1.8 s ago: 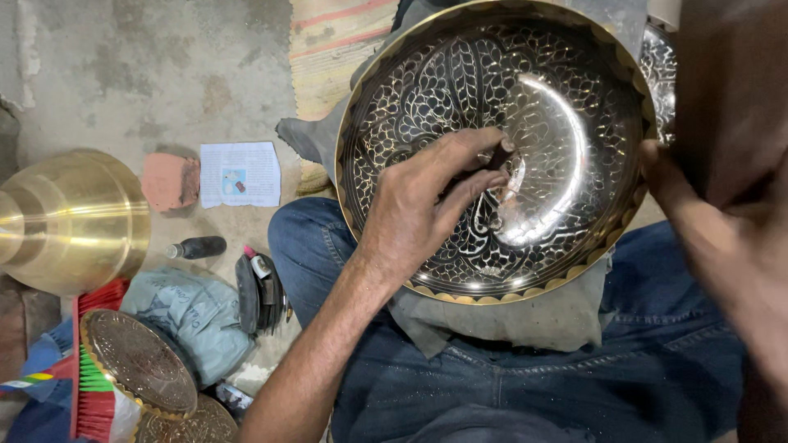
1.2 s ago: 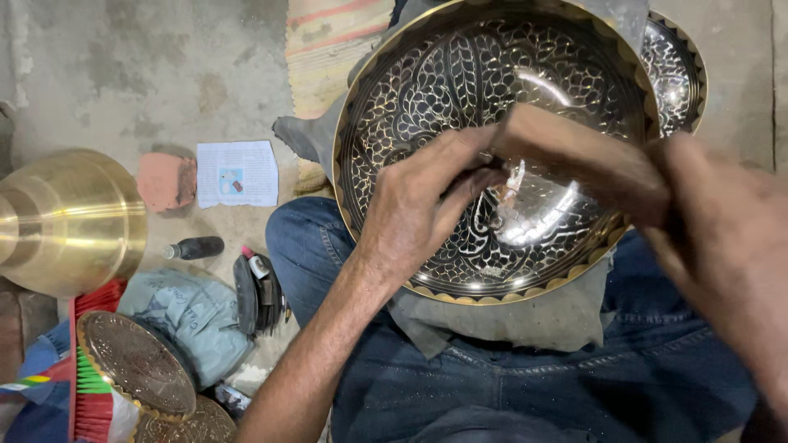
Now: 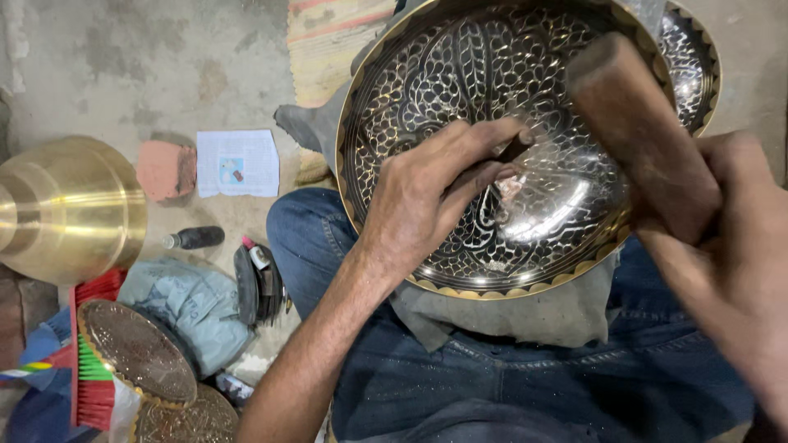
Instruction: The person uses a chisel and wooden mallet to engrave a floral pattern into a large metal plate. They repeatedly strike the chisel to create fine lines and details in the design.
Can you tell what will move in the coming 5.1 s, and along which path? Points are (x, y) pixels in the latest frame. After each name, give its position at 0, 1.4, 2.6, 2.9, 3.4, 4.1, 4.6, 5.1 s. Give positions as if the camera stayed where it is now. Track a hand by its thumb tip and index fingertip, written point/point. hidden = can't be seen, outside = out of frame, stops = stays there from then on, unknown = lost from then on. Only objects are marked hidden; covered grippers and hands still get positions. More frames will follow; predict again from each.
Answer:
wooden block mallet: (646, 138) (573, 60) (558, 100) (561, 121) (570, 130) (587, 147) (639, 112) (596, 167)
small metal chisel: (512, 149) (455, 166) (458, 166) (457, 171) (460, 169) (490, 171) (492, 160) (486, 171)
left hand: (502, 175)/(515, 125) (464, 178)/(453, 145) (465, 179)/(452, 140) (468, 180)/(452, 142) (462, 184)/(453, 139) (496, 188)/(494, 153) (492, 185)/(489, 140) (487, 187)/(487, 140)
right hand: (641, 217)/(679, 162) (614, 124)/(624, 56) (630, 146)/(636, 91) (647, 158)/(641, 99) (648, 147)/(650, 97) (646, 195)/(648, 137) (662, 193)/(692, 131) (667, 220)/(666, 173)

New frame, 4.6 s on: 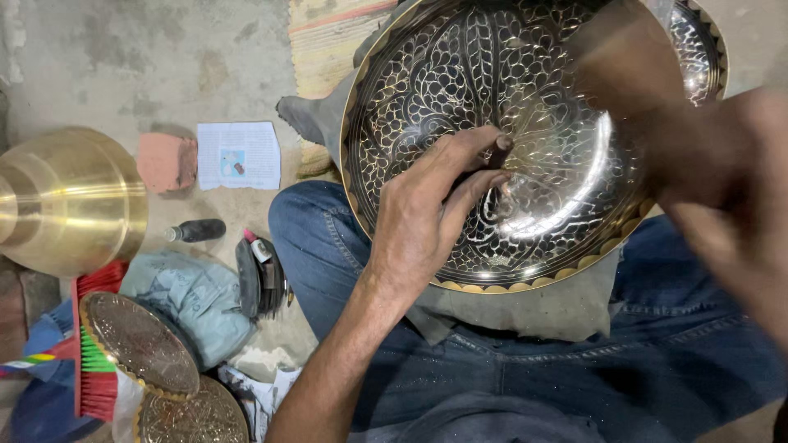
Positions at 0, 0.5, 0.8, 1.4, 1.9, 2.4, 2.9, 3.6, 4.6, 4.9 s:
wooden block mallet: (646, 105) (600, 161) (604, 162) (587, 173) (565, 129) (564, 161) (584, 159) (589, 192) (631, 198) (582, 222)
small metal chisel: (496, 153) (490, 164) (480, 159) (463, 184) (457, 184) (451, 205) (441, 200) (481, 199) (482, 196) (472, 203)
left hand: (496, 178)/(493, 132) (491, 181)/(492, 132) (487, 187)/(484, 139) (464, 203)/(458, 169) (461, 201)/(450, 166) (468, 202)/(454, 166) (456, 202)/(451, 171) (480, 221)/(473, 185) (479, 219)/(473, 176) (474, 218)/(470, 178)
right hand: (667, 187)/(700, 124) (672, 214)/(672, 167) (662, 202)/(671, 152) (639, 214)/(649, 149) (641, 180)/(635, 124) (643, 178)/(633, 125) (642, 195)/(655, 155) (634, 230)/(648, 156) (659, 254)/(678, 190) (647, 267)/(656, 202)

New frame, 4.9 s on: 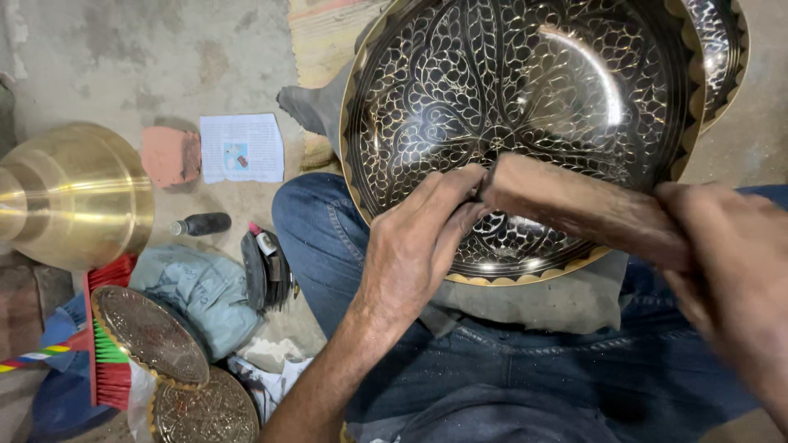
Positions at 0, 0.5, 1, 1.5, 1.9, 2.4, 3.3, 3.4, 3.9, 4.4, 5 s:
wooden block mallet: (591, 212) (611, 207) (594, 215) (619, 198) (603, 209) (591, 148) (583, 153) (569, 171) (576, 145) (684, 94) (581, 183)
small metal chisel: (478, 193) (489, 188) (484, 193) (496, 187) (471, 187) (463, 185) (464, 192) (459, 200) (462, 187) (463, 186) (455, 201)
left hand: (480, 209)/(475, 168) (483, 211)/(479, 168) (481, 211)/(480, 164) (486, 209)/(484, 165) (468, 205)/(460, 167) (468, 201)/(457, 176) (467, 209)/(453, 177) (465, 208)/(453, 178) (464, 204)/(451, 173) (465, 206)/(455, 172) (459, 207)/(447, 171)
right hand: (657, 257)/(668, 190) (651, 263)/(672, 195) (651, 271)/(670, 213) (673, 254)/(683, 189) (681, 246)/(679, 164) (642, 196)/(654, 119) (643, 197)/(644, 136) (661, 196)/(658, 162) (646, 196)/(651, 157) (641, 197)/(643, 160) (647, 214)/(650, 178)

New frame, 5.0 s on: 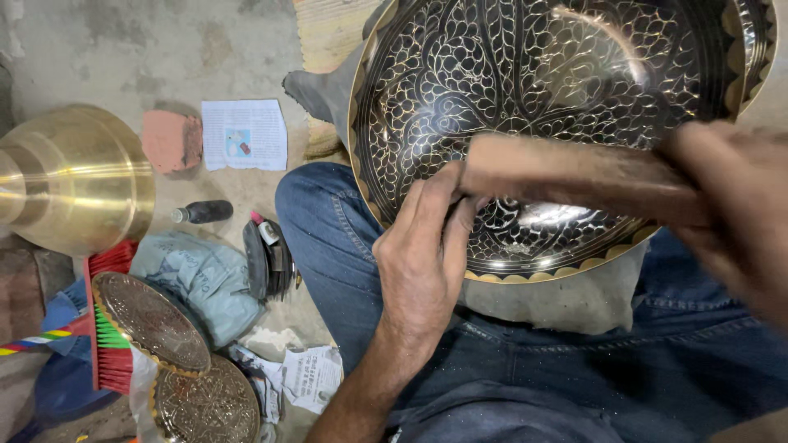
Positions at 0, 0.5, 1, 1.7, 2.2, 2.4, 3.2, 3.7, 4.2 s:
wooden block mallet: (589, 178) (584, 180) (732, 94) (625, 196) (722, 98) (681, 60) (636, 205) (634, 205) (767, 215)
small metal chisel: (461, 194) (461, 193) (471, 179) (429, 212) (442, 187) (517, 171) (527, 179) (526, 177) (532, 173)
large engraved black and brass plate: (544, 111) (544, 111) (544, 111) (544, 111) (506, 121) (498, 115) stops
left hand: (465, 201)/(453, 164) (466, 198)/(458, 162) (471, 197)/(462, 161) (454, 211)/(438, 184) (462, 205)/(445, 164) (524, 195)/(524, 161) (521, 204)/(537, 160) stops
right hand: (655, 212)/(659, 175) (672, 220)/(671, 186) (659, 209)/(659, 160) (666, 240)/(691, 194) (650, 179)/(716, 137) (638, 146)/(689, 98) (657, 250)/(684, 190) (671, 254)/(698, 210) (690, 249)/(730, 244)

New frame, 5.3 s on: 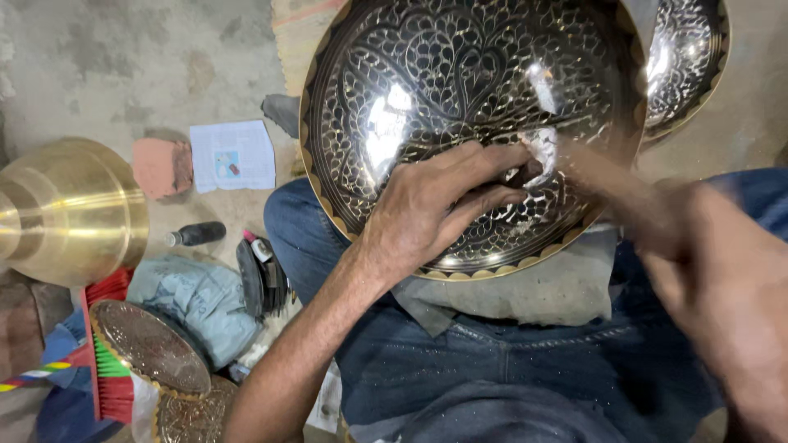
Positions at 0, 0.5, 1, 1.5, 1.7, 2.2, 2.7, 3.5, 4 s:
wooden block mallet: (625, 191) (613, 197) (619, 197) (609, 199) (739, 216) (684, 170) (617, 198) (652, 200) (600, 204)
right hand: (646, 250)/(667, 213) (648, 233)/(680, 196) (655, 237)/(680, 208) (647, 244)/(659, 222) (678, 213)/(674, 230) (682, 234)/(680, 224) (644, 249)/(666, 230) (657, 257)/(704, 222) (636, 257)/(664, 213)

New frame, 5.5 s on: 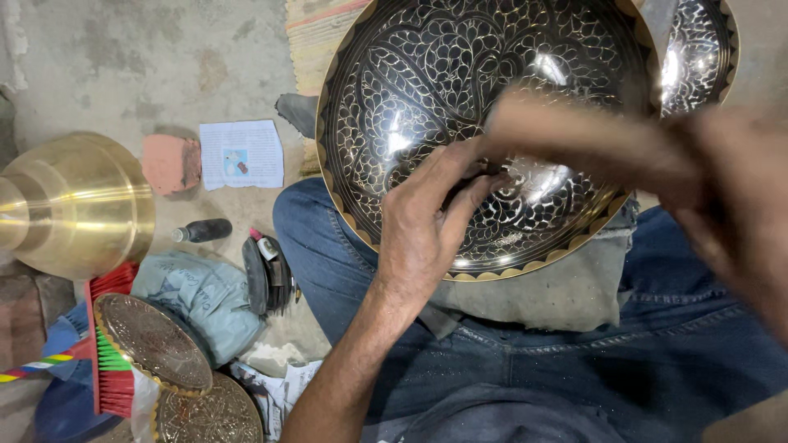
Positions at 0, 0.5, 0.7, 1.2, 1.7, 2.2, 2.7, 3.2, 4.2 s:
wooden block mallet: (597, 143) (608, 152) (605, 152) (605, 158) (615, 140) (626, 125) (619, 119) (638, 110) (623, 143)
right hand: (660, 182)/(666, 120) (651, 181)/(668, 138) (655, 179)/(672, 131) (664, 191)/(668, 142) (671, 188)/(673, 135) (664, 175)/(679, 120) (677, 194)/(673, 151) (684, 200)/(681, 167) (671, 197)/(674, 130)

